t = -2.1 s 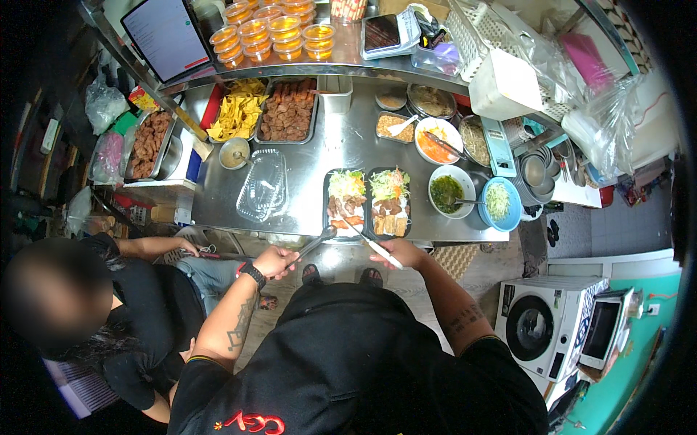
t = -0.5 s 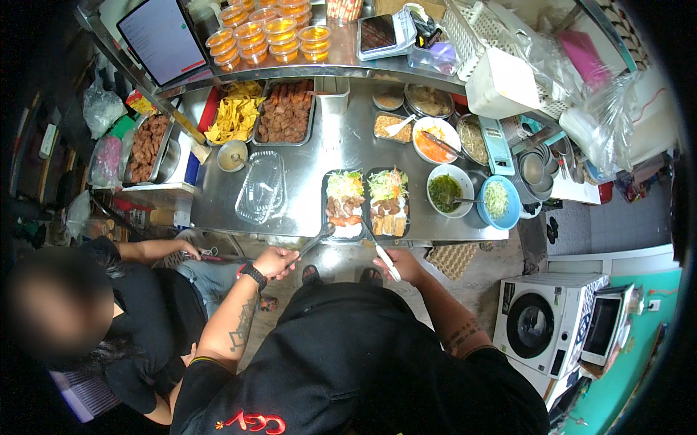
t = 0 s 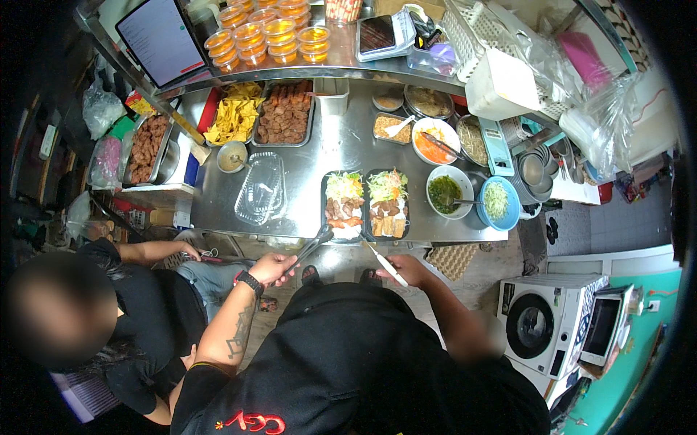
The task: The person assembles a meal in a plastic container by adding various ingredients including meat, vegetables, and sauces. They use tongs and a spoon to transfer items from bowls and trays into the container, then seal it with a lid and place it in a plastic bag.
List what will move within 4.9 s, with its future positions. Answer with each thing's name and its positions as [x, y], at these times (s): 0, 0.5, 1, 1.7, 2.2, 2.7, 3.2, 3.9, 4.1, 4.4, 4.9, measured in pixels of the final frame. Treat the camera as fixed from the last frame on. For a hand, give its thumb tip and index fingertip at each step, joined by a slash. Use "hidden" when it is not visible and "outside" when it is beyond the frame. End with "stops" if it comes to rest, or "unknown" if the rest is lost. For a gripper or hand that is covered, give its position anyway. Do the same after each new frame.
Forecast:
metal tongs: [308, 248] [315, 247] [312, 244] [305, 245] [307, 246] [312, 250] [306, 242] [288, 196] [276, 144] [255, 127] [275, 136]
white-handled scissors: [381, 259] [375, 253] [379, 250] [372, 260] [365, 268] [372, 267] [428, 242] [424, 213] stops
left hand: [296, 258]/[298, 267] [303, 257]/[306, 266] [299, 256]/[302, 265] [294, 256]/[297, 266] [296, 257]/[299, 265] [301, 262]/[301, 272] [296, 260]/[302, 262] [295, 246]/[297, 238] [273, 294]/[271, 289] [267, 331]/[266, 328] [265, 312]/[262, 307]
right hand: [377, 273]/[384, 272] [371, 267]/[377, 265] [375, 265]/[382, 262] [368, 274]/[372, 273] [355, 275]/[362, 274] [365, 280]/[374, 279] [425, 246]/[436, 238] [307, 219]/[307, 220] [283, 162]/[291, 162] [265, 138]/[275, 139] [289, 147]/[295, 152]

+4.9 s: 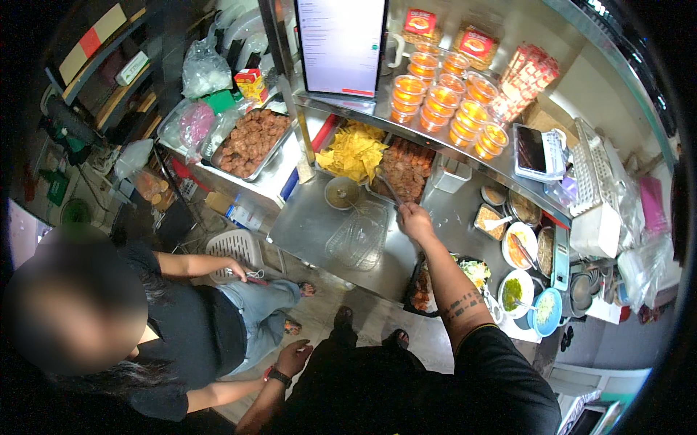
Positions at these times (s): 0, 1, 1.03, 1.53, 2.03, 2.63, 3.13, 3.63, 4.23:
metal tongs: [390, 190] [462, 317] [464, 316] [483, 317] [486, 306] [468, 308] [433, 328] [467, 328] [481, 316]
yellow fried chips: [371, 166] [456, 286] [461, 283] [483, 289] stops
left hand: [311, 348]/[308, 342] [405, 296]/[402, 290] [407, 293]/[404, 287] [409, 310]/[404, 305] [408, 314]/[404, 309] [406, 305]/[404, 298] [415, 317]/[419, 305] [417, 322]/[421, 306] [398, 330]/[396, 317]
right hand: [401, 207]/[402, 213] [471, 339]/[470, 334] [474, 338]/[472, 334] [490, 334]/[490, 332] [491, 323]/[491, 323] [484, 322]/[485, 319] [437, 346]/[429, 350] [470, 347]/[471, 348] [489, 333]/[485, 341]

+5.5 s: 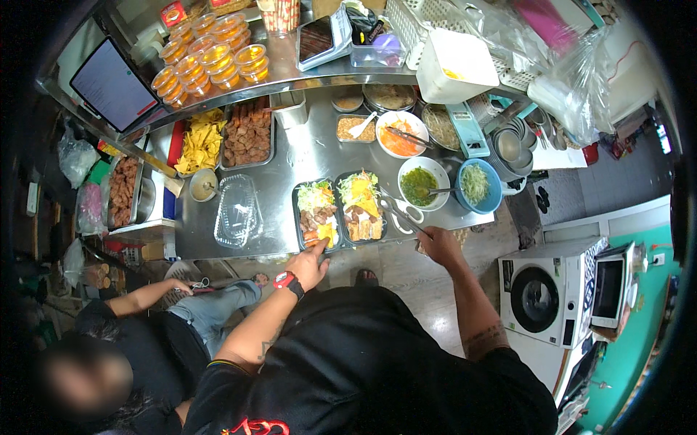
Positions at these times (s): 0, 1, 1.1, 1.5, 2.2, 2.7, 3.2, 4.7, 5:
metal tongs: [406, 219] [370, 223] [365, 221] [354, 207] [403, 215] [392, 223] [386, 205] [408, 215] [406, 217]
yellow fried chip: hidden [343, 207] [336, 203] [320, 197] [321, 197] [321, 197] [321, 197] hidden hidden
left hand: [327, 262]/[326, 237] [342, 250]/[339, 250] [334, 259]/[331, 257] [294, 298]/[289, 296] [267, 324]/[263, 325] [284, 297]/[280, 292] [313, 197]/[310, 185] [345, 206]/[342, 209] [355, 206]/[353, 205]
right hand: [417, 234]/[421, 236] [389, 239]/[390, 239] [383, 235]/[384, 237] [371, 223]/[378, 221] [419, 234]/[427, 234] [408, 231]/[416, 229] [400, 219]/[402, 229] [424, 227]/[425, 230] [423, 232]/[424, 231]

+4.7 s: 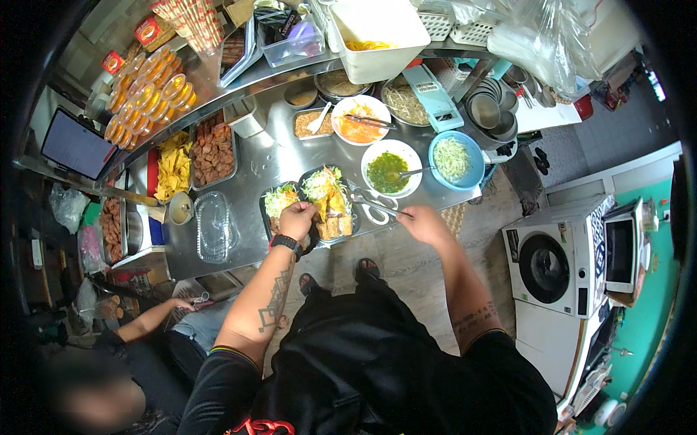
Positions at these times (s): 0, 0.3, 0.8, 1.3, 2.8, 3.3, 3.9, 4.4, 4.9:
metal tongs: [380, 204] [378, 207] [394, 214] [373, 213] hidden hidden hidden [230, 120] [230, 120]
white bowl of scallion oil: [391, 169] [391, 169] [391, 169] [391, 169] [391, 169] [391, 169] [393, 170] [381, 196] [296, 233]
metal spoon: [414, 172] [414, 172] [414, 172] [414, 172] [414, 172] [414, 172] [411, 163] [394, 188] [332, 190]
yellow fried chips: [325, 203] [333, 200] [339, 205] [339, 205] [339, 205] [339, 205] [339, 205] hidden hidden
left hand: [315, 205]/[313, 208] [325, 203]/[324, 203] [329, 201]/[336, 197] [326, 207]/[334, 202] [272, 334]/[270, 332] [319, 267]/[325, 257] [371, 190]/[366, 181] [359, 220]/[350, 206] [289, 256]/[279, 245]
right hand: [398, 216]/[402, 218] [397, 221]/[401, 219] [411, 237]/[413, 233] [387, 230]/[392, 227] [303, 194]/[303, 190] [426, 173]/[425, 173] [422, 172]/[418, 167] [413, 181]/[405, 185] [366, 176]/[356, 178]

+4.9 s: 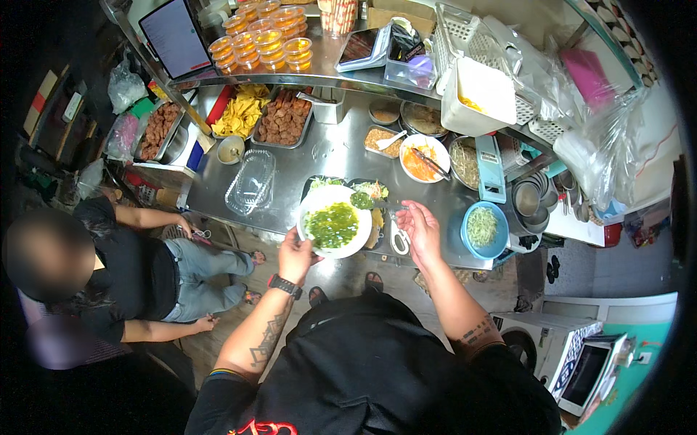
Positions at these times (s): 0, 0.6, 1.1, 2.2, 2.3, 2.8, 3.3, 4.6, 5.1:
white bowl of scallion oil: [333, 222] [294, 246] [290, 243] [276, 239] [275, 241] [277, 244] [282, 242] [439, 209] [439, 209]
metal spoon: [377, 203] [377, 219] [374, 222] [333, 207] [331, 207] [329, 212] [338, 216] [425, 216] [425, 216]
small tray of crushed peanuts: [382, 141] [382, 141] [382, 141] [382, 141] [382, 141] [382, 141] [382, 141] [382, 141] [380, 158]
left hand: [309, 240]/[304, 227] [275, 267]/[273, 256] [275, 263]/[271, 250] [263, 258]/[261, 249] [263, 260]/[260, 251] [264, 262]/[262, 252] [267, 257]/[264, 247] [379, 177]/[375, 173] [364, 155]/[360, 153]
right hand: [411, 205]/[401, 203] [386, 227]/[386, 221] [386, 230]/[385, 223] [344, 206]/[340, 203] [341, 210]/[338, 206] [339, 223]/[337, 216] [349, 226]/[346, 218] [407, 144]/[407, 134] [396, 141]/[398, 132]

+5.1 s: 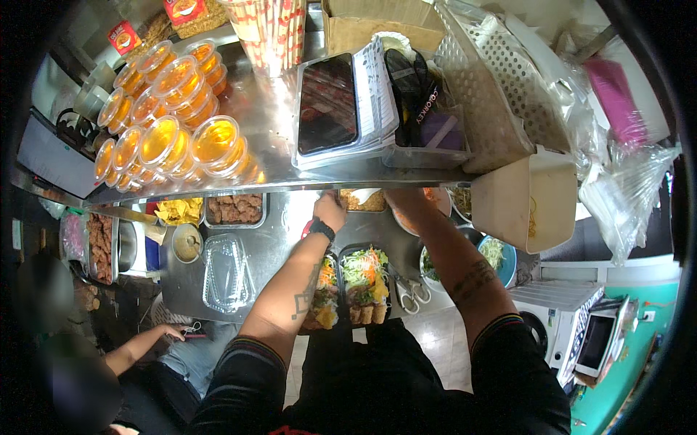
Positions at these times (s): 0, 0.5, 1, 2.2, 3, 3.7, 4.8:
small tray of crushed peanuts: [363, 200] [342, 234] [334, 293] [327, 322] [300, 354] [324, 236] [328, 200]
white plastic spoon: [366, 195] [351, 242] [396, 276] [353, 355] [342, 366] stops
left hand: [342, 201]/[336, 198] [316, 245]/[312, 247] [305, 305]/[302, 308] [302, 329]/[302, 330] [281, 358]/[283, 360] [291, 241]/[287, 245] [239, 313]/[188, 286]
right hand: [379, 179]/[379, 166] [364, 223]/[362, 220] [404, 242]/[396, 241] [349, 284]/[342, 285] [338, 269]/[337, 264] [397, 255]/[394, 239] [394, 365]/[392, 357]

